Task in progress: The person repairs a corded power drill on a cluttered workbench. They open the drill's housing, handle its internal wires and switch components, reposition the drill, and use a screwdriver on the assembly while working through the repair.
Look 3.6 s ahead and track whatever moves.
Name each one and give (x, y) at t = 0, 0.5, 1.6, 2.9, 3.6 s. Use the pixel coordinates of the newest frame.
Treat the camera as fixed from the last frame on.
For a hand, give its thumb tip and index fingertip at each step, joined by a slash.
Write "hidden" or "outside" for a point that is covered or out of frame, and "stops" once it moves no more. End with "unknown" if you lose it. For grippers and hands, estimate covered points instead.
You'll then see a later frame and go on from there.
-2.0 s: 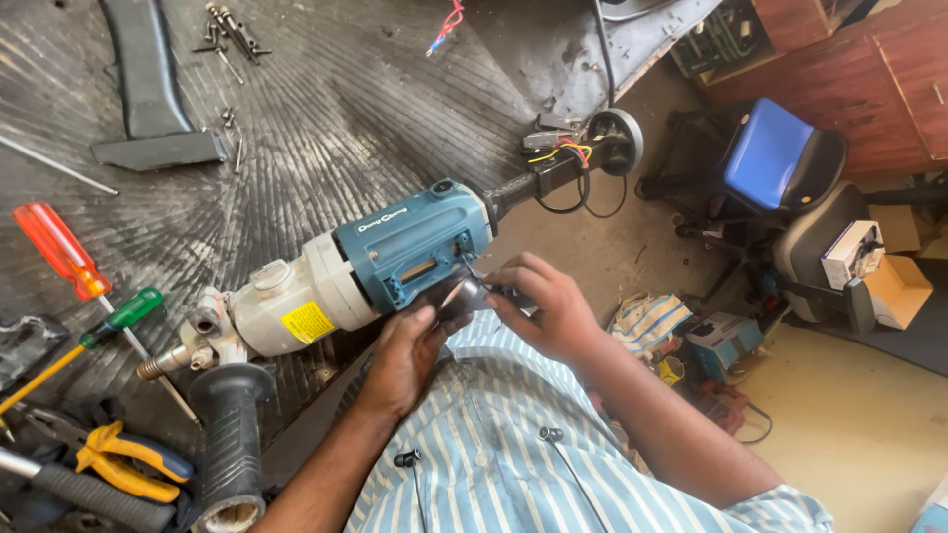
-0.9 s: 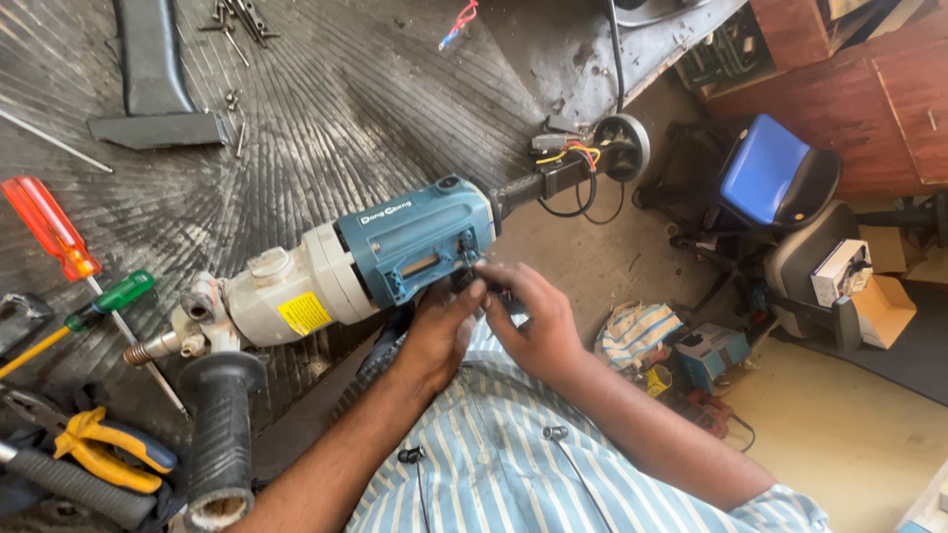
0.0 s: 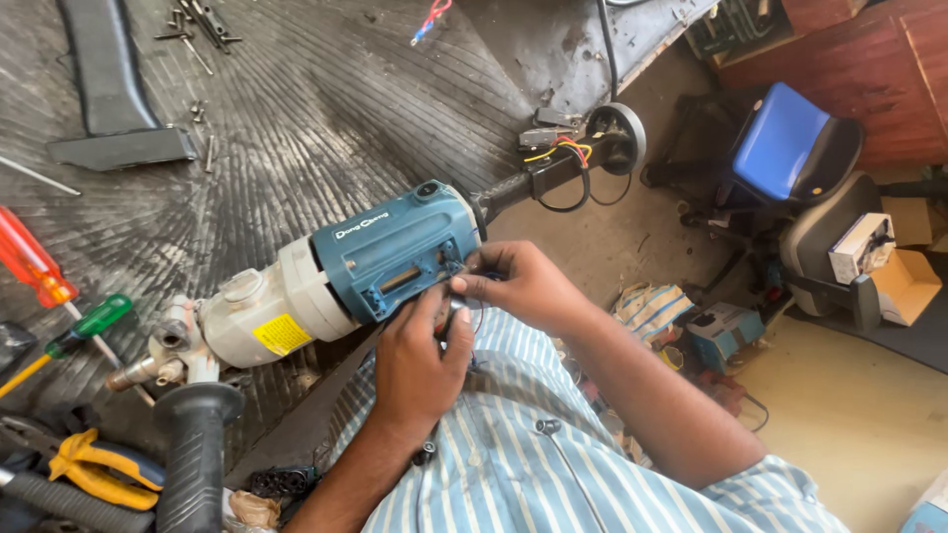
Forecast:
roll of black electrical tape: (443, 321) hidden (269, 269) (256, 150) (256, 150)
small black and metal part: hidden hidden hidden (587, 238) (642, 227)
left hand: (464, 313)/(453, 287) (444, 312)/(457, 297) (279, 254)/(285, 249) (444, 243)/(421, 248) (408, 238)/(397, 242)
right hand: (459, 285)/(460, 287) (450, 296)/(459, 288) (454, 276)/(467, 266) (567, 244)/(560, 233) (615, 229)/(613, 223)

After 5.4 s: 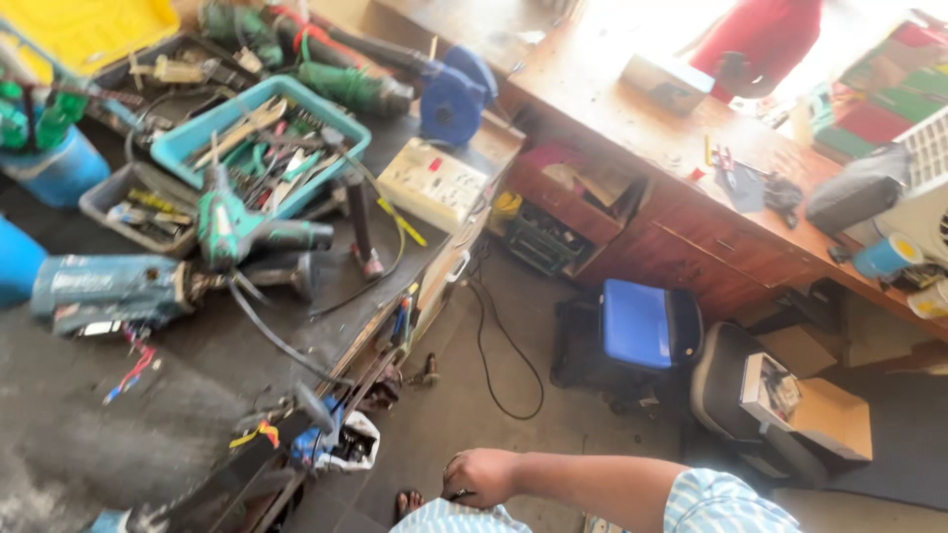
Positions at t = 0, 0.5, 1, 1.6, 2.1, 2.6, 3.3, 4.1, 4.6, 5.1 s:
small black and metal part: (461, 493) (479, 457) (496, 426) (412, 484) (403, 532) outside (404, 525) hidden hidden hidden
right hand: (450, 513)/(437, 509) (464, 515)/(452, 514) (482, 431)/(477, 424) (441, 453)/(429, 437) outside/(442, 507) outside outside/(461, 530) (445, 517)/(437, 507) stops

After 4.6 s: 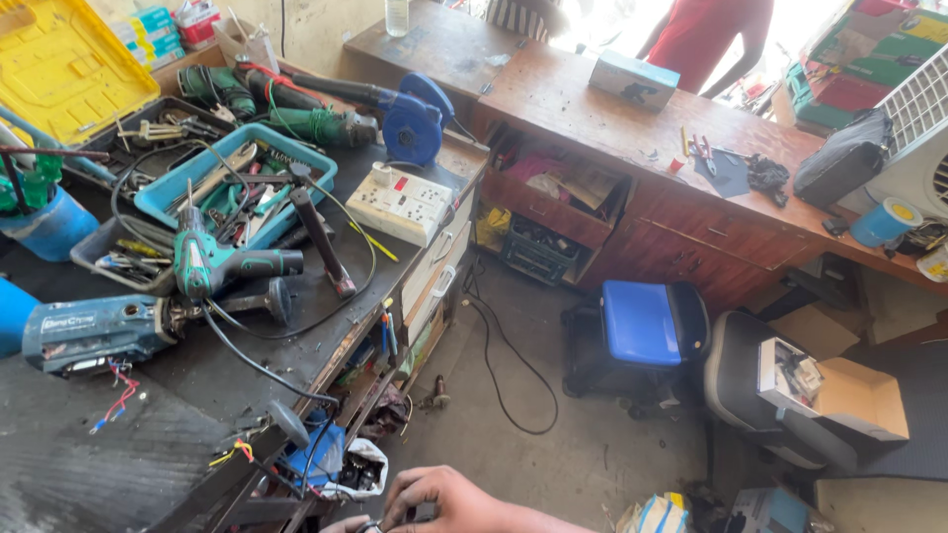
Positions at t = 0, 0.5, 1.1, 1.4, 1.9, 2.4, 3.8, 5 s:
small black and metal part: hidden hidden (491, 486) (533, 339) hidden hidden hidden hidden
right hand: outside/(396, 526) (402, 531)/(394, 520) (472, 496)/(486, 497) (524, 331)/(528, 332) (489, 323)/(491, 326) outside outside (148, 525)/(140, 512)

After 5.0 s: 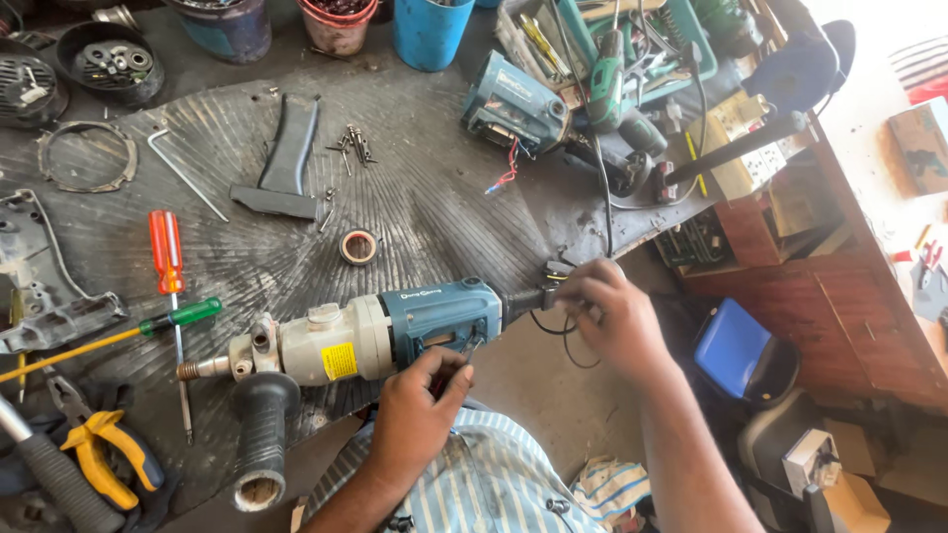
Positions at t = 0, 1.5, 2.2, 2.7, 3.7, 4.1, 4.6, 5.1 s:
left hand: (472, 371)/(465, 367) (486, 362)/(480, 354) stops
right hand: (558, 305)/(559, 293) (500, 357)/(496, 340) (500, 351)/(494, 355) (506, 370)/(500, 351) (493, 362)/(494, 354) (515, 357)/(508, 347) (494, 365)/(497, 357) (509, 356)/(506, 355)

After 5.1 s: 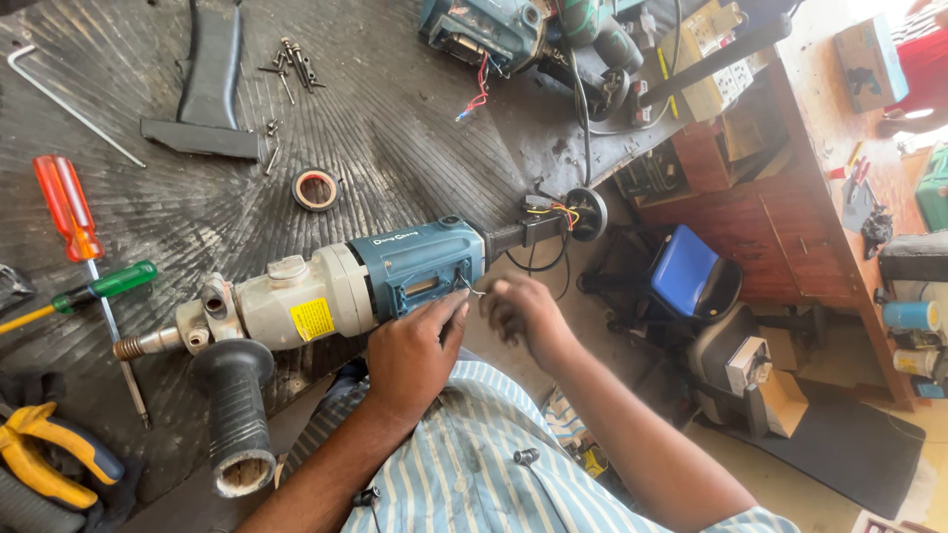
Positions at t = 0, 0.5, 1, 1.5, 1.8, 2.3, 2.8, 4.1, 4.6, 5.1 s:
black trigger switch with wires: hidden hidden hidden hidden hidden hidden (490, 302) (484, 229) (479, 249) (480, 253)
left hand: (465, 312)/(462, 291) (467, 315)/(464, 295) (462, 313)/(461, 292) (464, 312)/(462, 291) (462, 314)/(460, 291) (462, 316)/(458, 294) (469, 346)/(468, 307) (479, 266)/(472, 258) (470, 287)/(467, 277) (454, 268)/(452, 263)
right hand: (494, 292)/(490, 292) (482, 308)/(483, 297) (486, 310)/(482, 294) (477, 302)/(474, 306) (492, 302)/(488, 294) (474, 305)/(475, 302) (472, 303)/(483, 288) (494, 256)/(493, 211) (491, 274)/(494, 215) (475, 281)/(497, 224)

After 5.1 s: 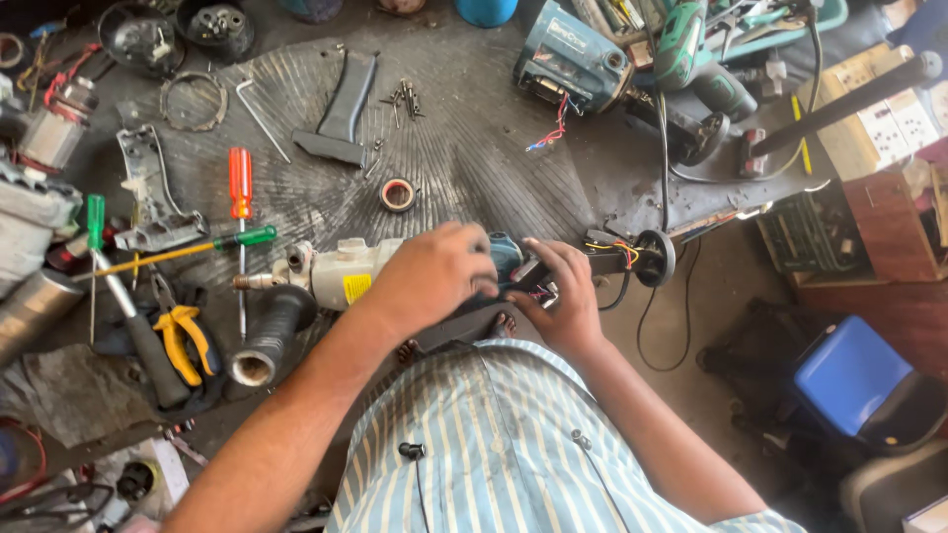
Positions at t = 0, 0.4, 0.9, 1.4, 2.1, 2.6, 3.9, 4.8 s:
roll of black electrical tape: (397, 194) (432, 251) (491, 347) (453, 384) (484, 393) (500, 349) (569, 204) (569, 204)
black trigger switch with wires: (530, 275) (541, 298) (541, 298) (541, 298) (541, 298) hidden hidden hidden
left hand: (479, 274)/(481, 270) (406, 206)/(396, 195) (477, 383)/(482, 363) (424, 394)/(427, 371) (429, 376)/(418, 335) (488, 312)/(458, 293) (514, 298)/(553, 263) (519, 293)/(527, 280)
right hand: (509, 296)/(533, 243) (524, 328)/(562, 280) (477, 401)/(504, 370) (443, 416)/(454, 394) (466, 410)/(491, 406) (480, 358)/(497, 352) (532, 306)/(534, 287) (536, 299)/(535, 288)

